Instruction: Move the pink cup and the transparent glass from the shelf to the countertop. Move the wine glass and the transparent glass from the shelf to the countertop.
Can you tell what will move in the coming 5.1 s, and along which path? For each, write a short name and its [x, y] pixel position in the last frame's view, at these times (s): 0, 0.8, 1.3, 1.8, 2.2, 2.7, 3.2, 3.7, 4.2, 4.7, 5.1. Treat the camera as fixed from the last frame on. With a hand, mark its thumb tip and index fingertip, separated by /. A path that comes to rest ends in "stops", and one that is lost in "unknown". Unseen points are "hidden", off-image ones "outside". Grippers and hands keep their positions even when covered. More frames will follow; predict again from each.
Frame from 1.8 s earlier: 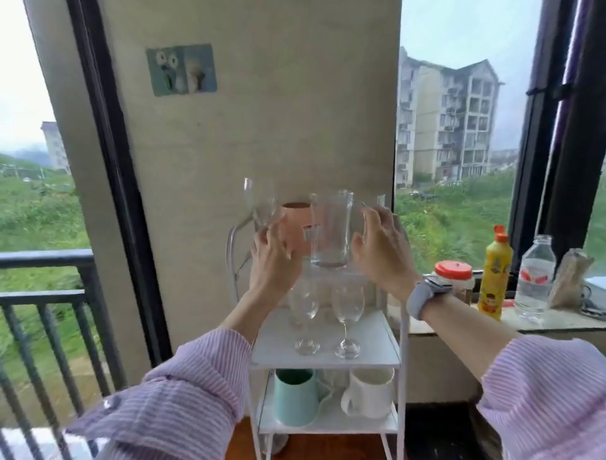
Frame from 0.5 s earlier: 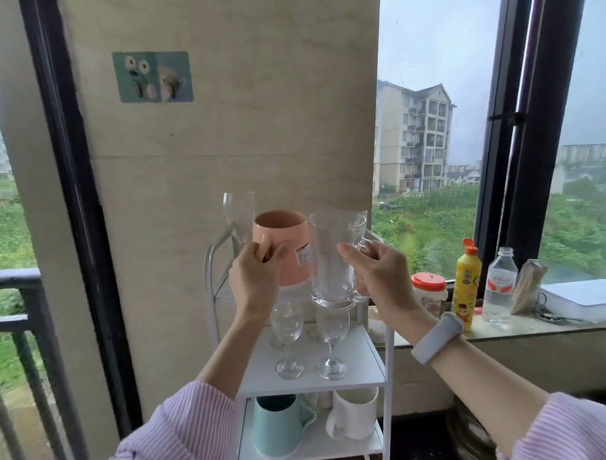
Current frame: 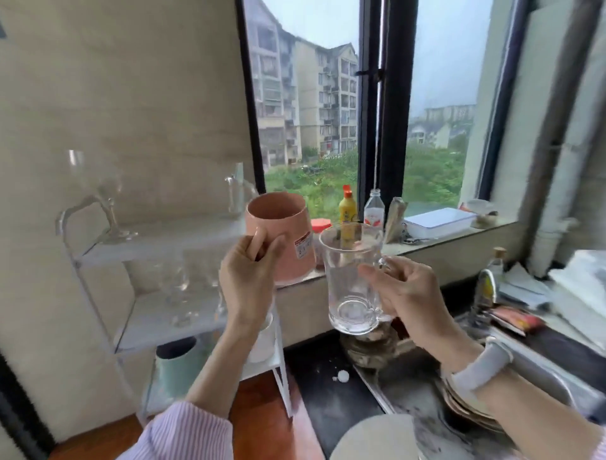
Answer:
pink mug: [281, 237] outside outside outside outside outside outside outside stops
smooth clear glass mug: [352, 278] hidden hidden hidden outside outside outside outside stops
left hand: [288, 236]/[280, 248] outside outside outside outside outside outside outside outside outside outside

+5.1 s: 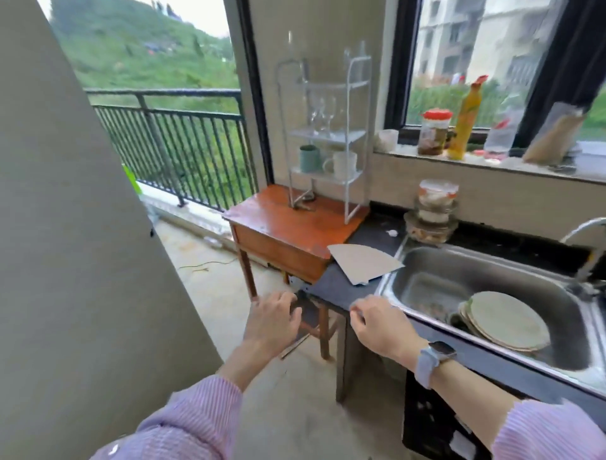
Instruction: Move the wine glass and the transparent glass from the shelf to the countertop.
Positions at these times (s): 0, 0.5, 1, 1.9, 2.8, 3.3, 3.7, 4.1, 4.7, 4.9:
large wine glass: [296, 52] [296, 52] [296, 52] [293, 51] [284, 59] [355, 149] [532, 338] outside hidden hidden
ribbed clear glass mug: [355, 63] [355, 63] [355, 63] [353, 55] [323, 60] [389, 178] [552, 434] hidden hidden hidden
left hand: [301, 305]/[300, 296] [260, 195]/[259, 195] [276, 101]/[278, 100] [303, 60]/[297, 57] [298, 68]/[294, 69] [368, 165]/[363, 157] [537, 382]/[544, 364] outside unknown
right hand: [356, 310]/[355, 314] [292, 199]/[292, 204] [304, 110]/[304, 116] [333, 48]/[330, 58] [314, 63]/[311, 75] [375, 168]/[375, 192] [549, 455]/outside unknown

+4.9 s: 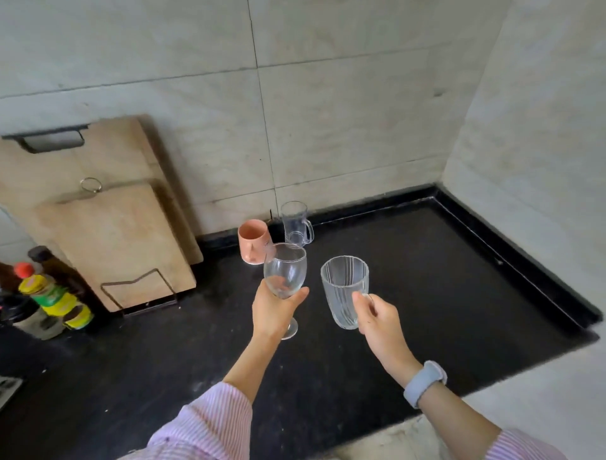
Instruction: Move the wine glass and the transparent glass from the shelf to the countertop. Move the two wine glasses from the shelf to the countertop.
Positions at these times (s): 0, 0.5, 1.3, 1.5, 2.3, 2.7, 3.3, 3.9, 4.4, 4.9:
large wine glass: [285, 276] [334, 221] [329, 209] stops
ribbed clear glass mug: [346, 291] [366, 231] [355, 210] stops
left hand: [307, 286]/[290, 278] [347, 230]/[331, 227] [340, 224]/[325, 221] [338, 241]/[329, 230] outside unknown
right hand: [354, 293]/[366, 317] [371, 232]/[375, 241] [356, 218]/[358, 226] [359, 244]/[367, 236] outside unknown

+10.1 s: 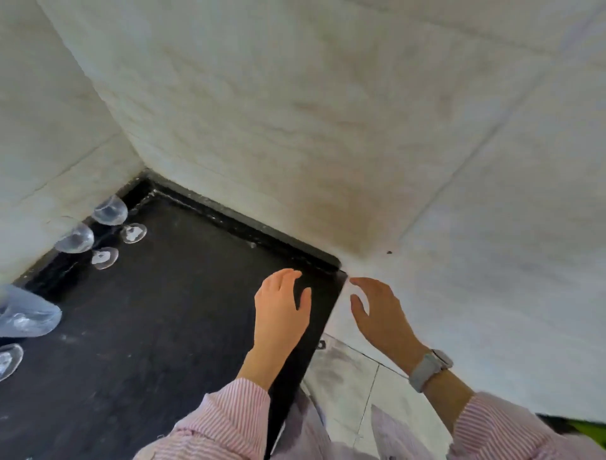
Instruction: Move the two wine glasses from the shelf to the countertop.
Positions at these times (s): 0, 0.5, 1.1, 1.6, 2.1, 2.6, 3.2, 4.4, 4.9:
left hand: [302, 285]/[295, 268] outside unknown
right hand: [346, 292]/[344, 276] outside unknown

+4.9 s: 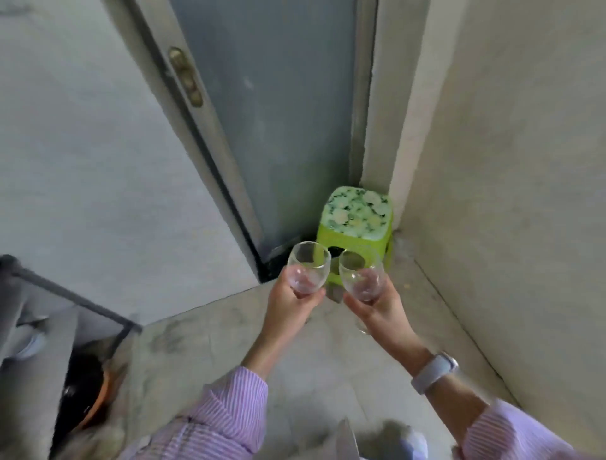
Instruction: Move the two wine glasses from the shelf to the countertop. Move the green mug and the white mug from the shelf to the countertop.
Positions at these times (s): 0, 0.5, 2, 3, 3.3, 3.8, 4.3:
small wine glass: [308, 271] [44, 318] outside outside outside outside hidden
small wine glass: [362, 279] [75, 279] outside outside outside outside hidden
left hand: [321, 290]/[310, 272] [62, 313]/[44, 313] outside outside outside outside [186, 286]/[202, 272]
right hand: [338, 295]/[351, 276] [67, 304]/[71, 281] outside outside outside outside/[4, 248] [214, 319]/[235, 306]

